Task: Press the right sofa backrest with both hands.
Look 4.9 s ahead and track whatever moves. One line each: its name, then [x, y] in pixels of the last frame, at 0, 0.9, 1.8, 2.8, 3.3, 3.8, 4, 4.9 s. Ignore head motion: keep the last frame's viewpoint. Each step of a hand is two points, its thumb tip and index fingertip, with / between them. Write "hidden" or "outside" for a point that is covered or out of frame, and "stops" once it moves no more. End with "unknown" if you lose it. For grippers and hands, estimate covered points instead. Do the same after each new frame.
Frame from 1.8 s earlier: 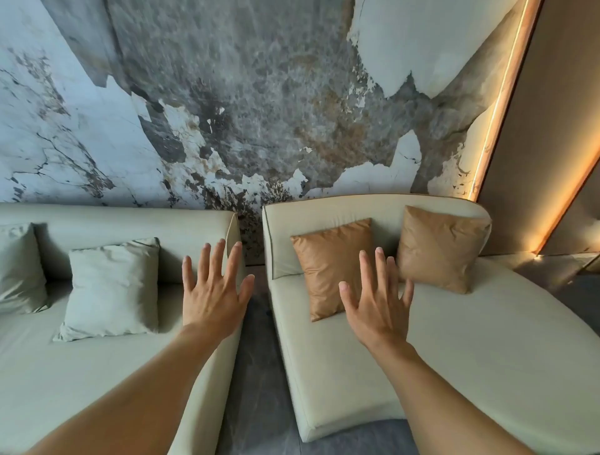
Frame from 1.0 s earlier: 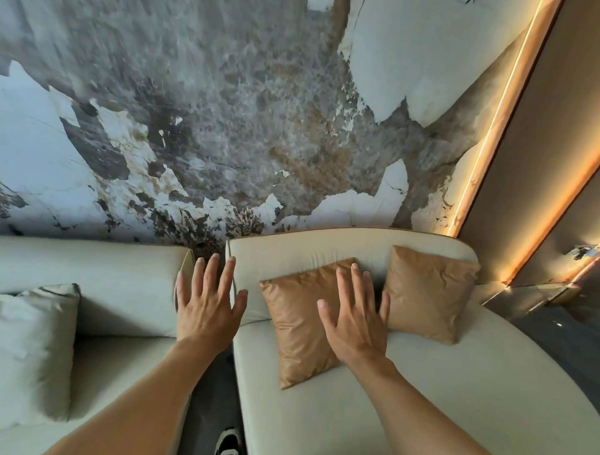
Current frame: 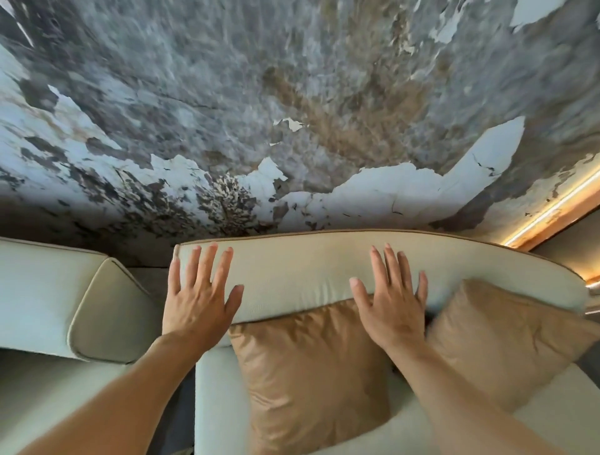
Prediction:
cream curved chaise sofa: [398, 399] [326, 302] [323, 276] [325, 251] [328, 251] [333, 241] [343, 389] [343, 389]
left hand: [239, 285]/[224, 252] [248, 280]/[236, 254] [255, 241]/[246, 217] [263, 211]/[256, 190] [265, 208]/[257, 188] [266, 209]/[259, 189] [264, 218]/[258, 197] [144, 232]/[139, 193]
right hand: [357, 277]/[375, 246] [346, 261]/[360, 245] [347, 236]/[360, 221] [348, 216]/[363, 203] [349, 213]/[363, 200] [347, 212]/[360, 199] [341, 219]/[356, 208] [255, 245]/[294, 216]

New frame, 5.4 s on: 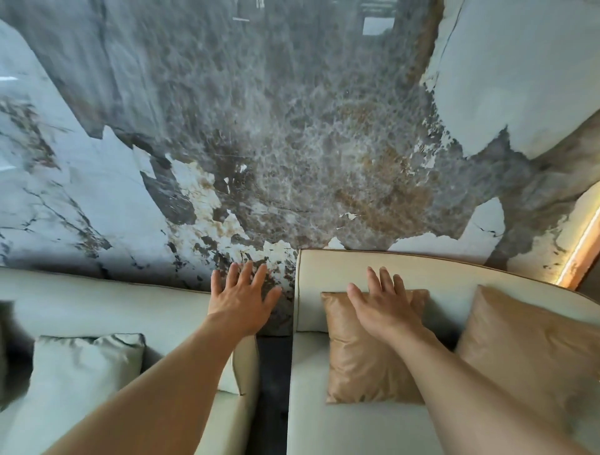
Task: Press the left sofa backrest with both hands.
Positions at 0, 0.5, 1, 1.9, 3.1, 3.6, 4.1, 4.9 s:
cream sofa with curved armrest: [103, 328] [103, 328] [103, 328] [103, 328] [104, 314] [116, 311] [125, 312] [131, 311]
left hand: [276, 284]/[263, 258] [181, 322]/[165, 281] [54, 347]/[47, 306] [41, 314]/[51, 289] [150, 307]/[148, 292] [159, 295]/[154, 280] [165, 285]/[159, 271] [173, 270]/[166, 258]
right hand: [352, 282]/[371, 264] [299, 318]/[321, 289] [201, 322]/[235, 293] [122, 313]/[157, 292] [187, 315]/[206, 300] [195, 299]/[212, 285] [201, 288]/[217, 274] [208, 270]/[222, 258]

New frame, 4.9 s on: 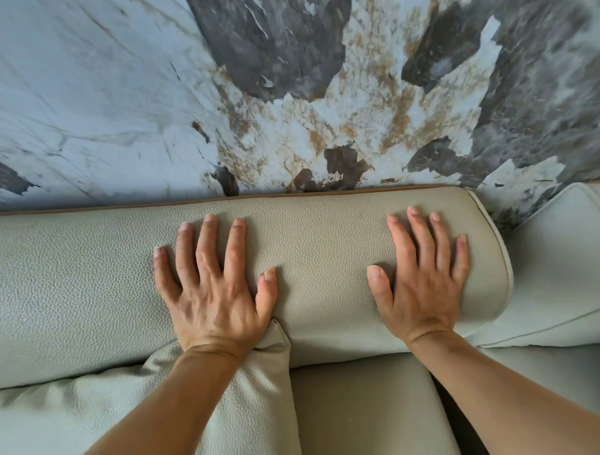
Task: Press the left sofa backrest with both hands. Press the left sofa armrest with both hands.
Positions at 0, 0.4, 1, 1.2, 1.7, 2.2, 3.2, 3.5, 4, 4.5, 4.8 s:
cream sofa with curved armrest: [141, 342] [144, 346] outside outside outside outside outside outside outside outside outside
left hand: [263, 265]/[227, 223] [264, 263]/[230, 222] [268, 278]/[237, 230] [259, 364]/[230, 297] unknown
right hand: [374, 256]/[398, 214] [375, 254]/[399, 211] [377, 261]/[396, 217] [390, 309]/[400, 262] unknown

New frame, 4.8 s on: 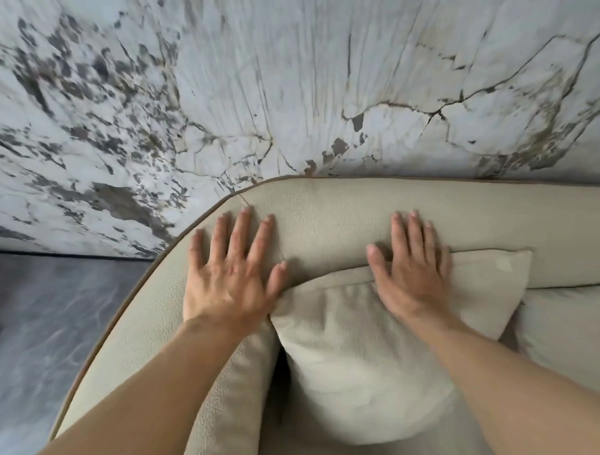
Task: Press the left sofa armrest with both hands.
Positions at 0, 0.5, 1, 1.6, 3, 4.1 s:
cream sofa with curved armrest: [459, 413] [493, 371] [495, 346] [452, 229] [479, 427] [479, 427]
left hand: [284, 258]/[264, 216] [280, 257]/[265, 216] [283, 229]/[267, 193] [282, 211]/[269, 176] outside unknown
right hand: [373, 246]/[398, 212] [367, 246]/[399, 215] [364, 225]/[397, 196] [361, 210]/[394, 185] unknown

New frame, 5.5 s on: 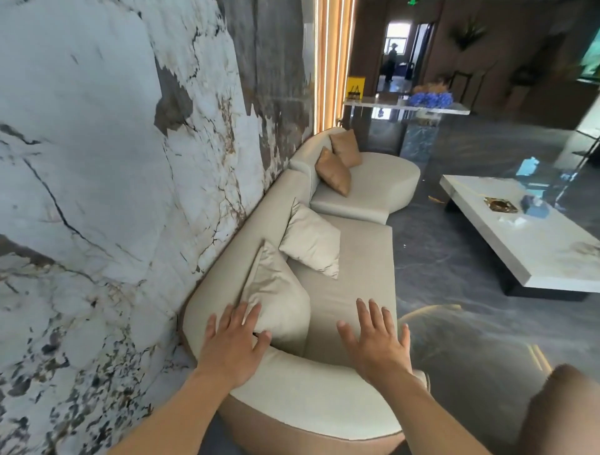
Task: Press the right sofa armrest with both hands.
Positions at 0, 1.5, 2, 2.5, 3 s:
cream sofa with curved armrest: [323, 291] [323, 320] [327, 307] [327, 297] [328, 294]
left hand: [266, 326]/[257, 297] [278, 370]/[275, 351] [285, 353]/[282, 336] [291, 333]/[288, 320] [292, 326]/[289, 313]
right hand: [343, 319]/[362, 294] [306, 385]/[323, 369] [312, 366]/[327, 352] [316, 346]/[330, 335] [316, 337]/[330, 327]

